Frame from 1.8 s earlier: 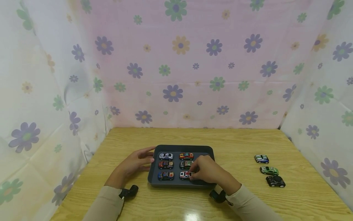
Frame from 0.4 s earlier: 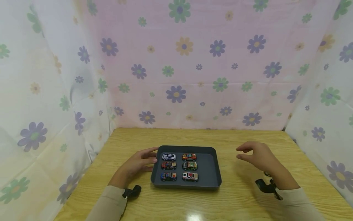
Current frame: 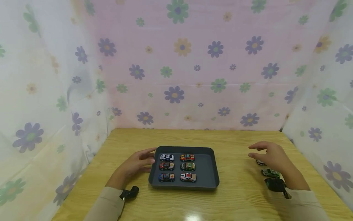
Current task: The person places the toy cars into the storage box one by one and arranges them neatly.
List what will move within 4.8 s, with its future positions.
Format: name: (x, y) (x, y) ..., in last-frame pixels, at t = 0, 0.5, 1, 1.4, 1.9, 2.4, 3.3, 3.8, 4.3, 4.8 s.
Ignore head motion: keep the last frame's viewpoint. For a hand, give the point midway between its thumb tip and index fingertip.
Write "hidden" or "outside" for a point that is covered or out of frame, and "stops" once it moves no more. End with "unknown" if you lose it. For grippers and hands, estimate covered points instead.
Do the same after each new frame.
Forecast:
white, green and blue toy car: (261, 162) (261, 162) (263, 161) (263, 161) (262, 161) (261, 160) (249, 155) (239, 152) (231, 149) (221, 150)
right hand: (244, 151) (255, 154) (262, 159) (262, 159) (261, 160) (261, 159) (247, 154) (238, 151) (230, 148) (220, 148)

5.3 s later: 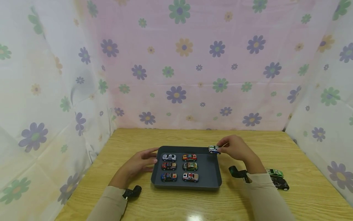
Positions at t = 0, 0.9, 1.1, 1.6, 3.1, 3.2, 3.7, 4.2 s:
white, green and blue toy car: (215, 150) (207, 155) (207, 156) stops
right hand: (214, 148) (205, 153) (204, 154) (205, 155) (213, 148) (216, 148) (238, 154) (260, 164)

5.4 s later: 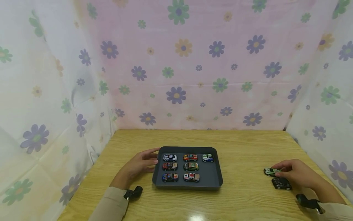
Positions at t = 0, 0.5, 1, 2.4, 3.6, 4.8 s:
green toy car: (272, 172) (269, 169) (262, 163) (243, 148) (218, 152) (211, 161)
right hand: (270, 171) (266, 168) (259, 161) (242, 147) (215, 151) (207, 161)

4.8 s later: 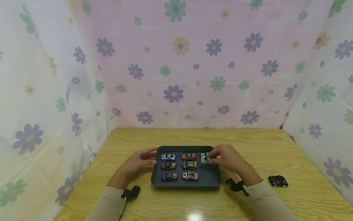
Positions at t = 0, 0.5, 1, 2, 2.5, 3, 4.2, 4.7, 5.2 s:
right hand: (205, 160) (204, 164) (204, 165) (208, 161) (225, 159) (241, 160) (271, 174) (273, 178) (274, 179)

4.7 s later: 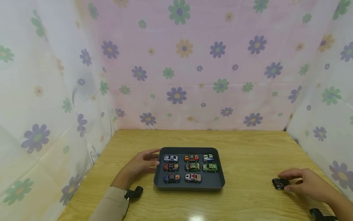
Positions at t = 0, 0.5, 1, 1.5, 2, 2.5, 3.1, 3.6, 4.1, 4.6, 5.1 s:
black toy car: (282, 184) (282, 183) (280, 183) (277, 181) (270, 176) (260, 170) (252, 160) (237, 155) (224, 160) (216, 166) (211, 172)
right hand: (277, 181) (278, 182) (277, 181) (274, 178) (267, 173) (257, 167) (250, 158) (235, 155) (222, 159) (214, 164) (209, 171)

